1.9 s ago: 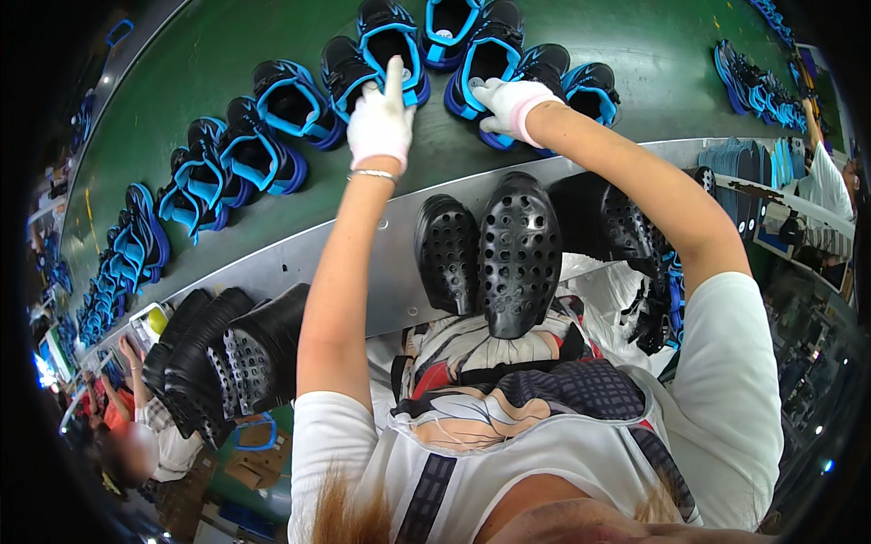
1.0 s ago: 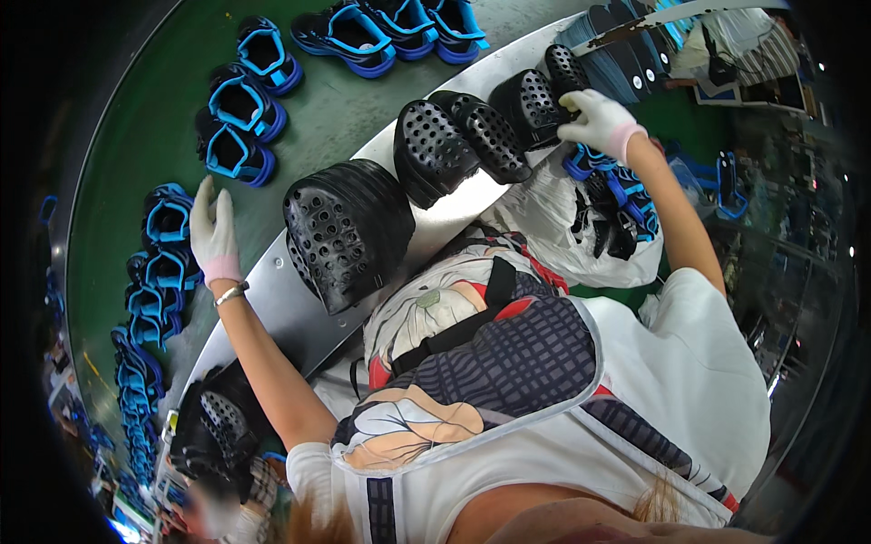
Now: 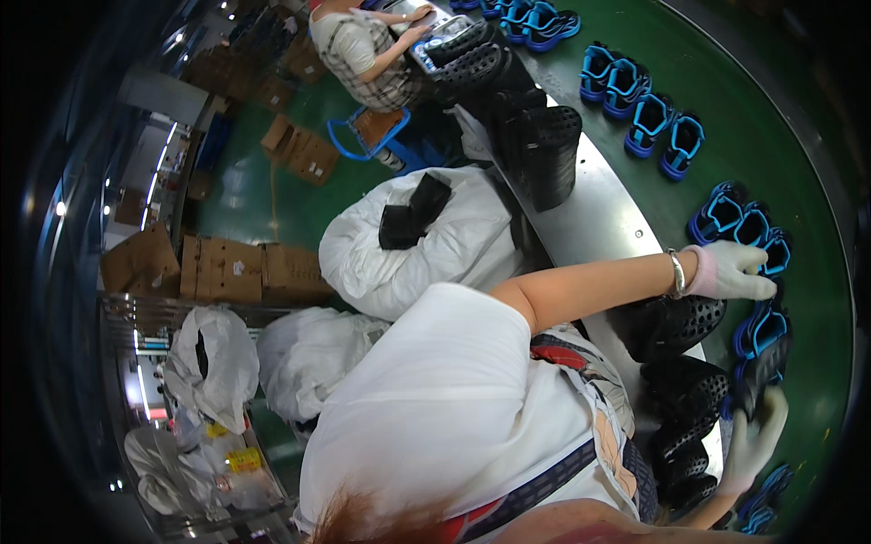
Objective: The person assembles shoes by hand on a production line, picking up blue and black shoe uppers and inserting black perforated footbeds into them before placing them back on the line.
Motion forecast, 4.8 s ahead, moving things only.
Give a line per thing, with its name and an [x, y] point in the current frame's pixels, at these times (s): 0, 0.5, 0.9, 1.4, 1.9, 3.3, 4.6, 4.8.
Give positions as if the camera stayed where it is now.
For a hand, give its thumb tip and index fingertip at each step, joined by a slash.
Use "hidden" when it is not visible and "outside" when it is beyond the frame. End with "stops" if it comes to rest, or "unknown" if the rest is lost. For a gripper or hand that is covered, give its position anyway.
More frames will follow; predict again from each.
blue and black sneaker: [717, 214] [717, 214] [717, 214] [707, 206] [708, 202] [667, 147] stops
black perforated footbed: [762, 374] [720, 257] [704, 230] [717, 198] hidden hidden hidden hidden
black perforated footbed: hidden hidden hidden hidden hidden [698, 485] [703, 191] [710, 188]
left hand: [765, 293]/[752, 274] [736, 216]/[737, 210] [708, 188]/[705, 205] [696, 219]/[704, 207] [702, 235]/[700, 226] [673, 192]/[677, 183] [713, 168]/[712, 177] [720, 164]/[716, 179]
right hand: [742, 420]/[769, 393] [717, 275]/[735, 255] [708, 244]/[720, 263] [721, 198]/[729, 217] [711, 212]/[711, 212] [681, 495]/[690, 498] [702, 221]/[721, 231] [712, 208]/[723, 228]

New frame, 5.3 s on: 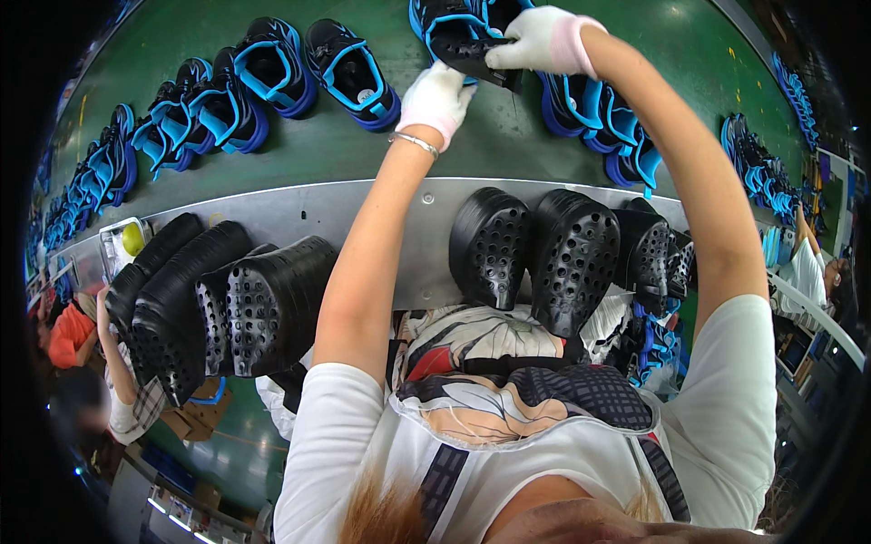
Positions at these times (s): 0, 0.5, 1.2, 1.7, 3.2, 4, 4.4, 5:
blue and black sneaker: [450, 30] [433, 49] [406, 33] [503, 58] [360, 52] stops
blue and black sneaker: [506, 12] [506, 12] [506, 12] [600, 59] [441, 53] [441, 53] [446, 58] [436, 61]
black perforated footbed: hidden hidden hidden hidden [714, 246] [463, 136] [477, 74] hidden
left hand: [474, 88]/[469, 68] [477, 107]/[456, 98] [442, 69]/[420, 48] [516, 122]/[501, 108] [571, 132]/[543, 97] [400, 72]/[432, 86] [480, 121]/[467, 96] [481, 112]/[459, 105]
right hand: [493, 58]/[525, 56] [430, 71]/[449, 73] [508, 90]/[522, 82] [601, 78]/[598, 70] [705, 285]/[724, 257] [486, 167]/[509, 151] [490, 83]/[510, 80] [437, 54]/[443, 59]

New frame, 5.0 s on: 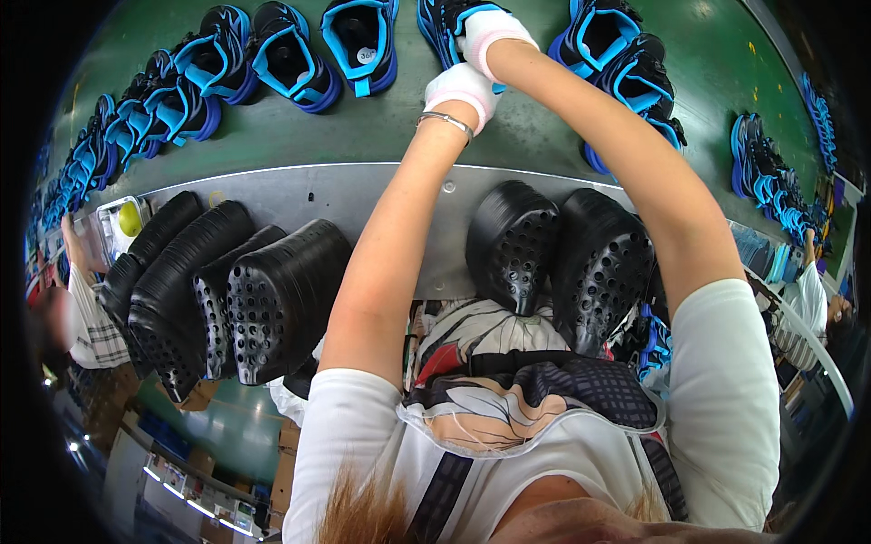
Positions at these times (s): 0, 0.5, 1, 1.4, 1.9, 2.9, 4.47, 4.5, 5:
blue and black sneaker: [453, 34] [427, 20] [356, 33] stops
blue and black sneaker: [593, 33] [593, 33] [547, 7] [491, 41] [475, 27] [475, 27] [451, 31] [454, 32] [478, 13]
black perforated footbed: hidden hidden [711, 267] [710, 264] [739, 276] [510, 107] hidden hidden hidden
left hand: [500, 93]/[477, 83] [442, 67]/[421, 33] [524, 52]/[526, 33] [499, 89]/[493, 55] [520, 86]/[507, 60] [504, 91]/[523, 85] [495, 88]/[484, 89] [495, 89]/[484, 89] [538, 88]/[538, 47]
right hand: [457, 28]/[462, 34] [623, 96]/[617, 79] [719, 295]/[722, 286] [696, 283]/[705, 275] [722, 293]/[734, 288] [539, 165]/[572, 130] [483, 56]/[481, 45] [483, 55]/[485, 45] [638, 66]/[641, 73]

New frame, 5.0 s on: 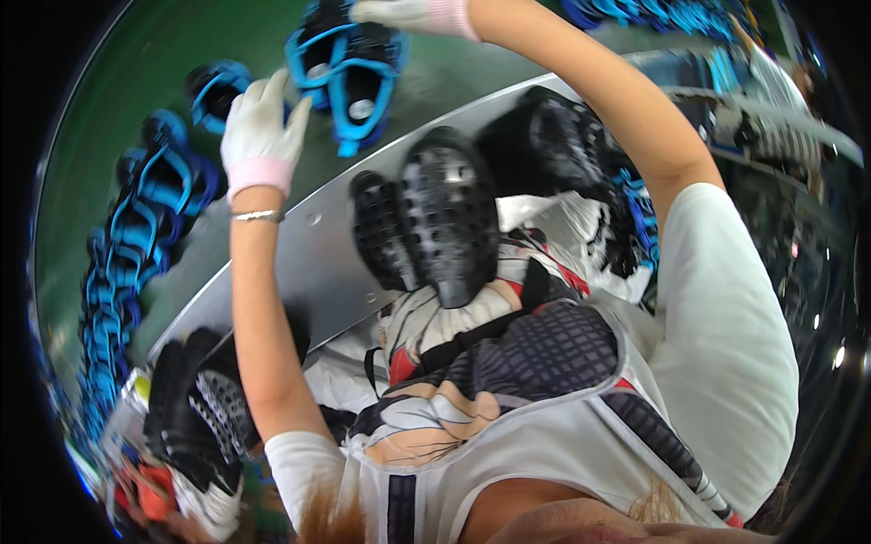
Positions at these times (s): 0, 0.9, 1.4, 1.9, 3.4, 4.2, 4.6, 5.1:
blue and black sneaker: [222, 95] [197, 142] stops
blue and black sneaker: [317, 52] [291, 69] [304, 73] [304, 73] [285, 58] [250, 71] [238, 111] [222, 126]
black perforated footbed: hidden [584, 124] [624, 97] [295, 147] hidden hidden hidden hidden
left hand: [306, 102]/[284, 72] [306, 108]/[283, 90] [290, 81]/[291, 71] [195, 107]/[232, 94] [339, 98]/[326, 75] [312, 99]/[295, 100] [248, 142]/[227, 120] [265, 164]/[250, 144]
right hand: [347, 13]/[371, 9] [589, 157]/[597, 127] [638, 137]/[644, 99] [339, 191]/[354, 119] [302, 63]/[312, 59] [273, 86]/[277, 74] [658, 122]/[656, 114] [634, 137]/[636, 121]

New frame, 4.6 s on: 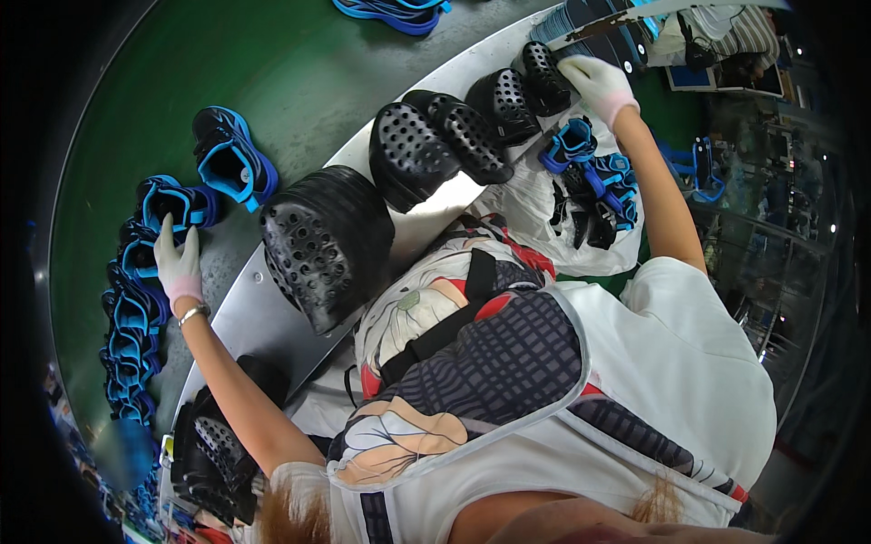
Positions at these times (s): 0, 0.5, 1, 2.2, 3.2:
blue and black sneaker: [178, 204] [170, 221] stops
blue and black sneaker: [234, 156] [234, 156] [234, 156] [201, 180] [197, 156]
black perforated footbed: [543, 75] [534, 74] [547, 59] [229, 197] hidden
left hand: [190, 230]/[170, 216] [199, 249]/[187, 234] [195, 253]/[187, 238] [254, 222]/[234, 205] [258, 157]/[255, 163]
right hand: [564, 71]/[563, 63] [551, 97]/[550, 80] [571, 81]/[573, 61] [224, 203]/[267, 167] [207, 161]/[212, 149]

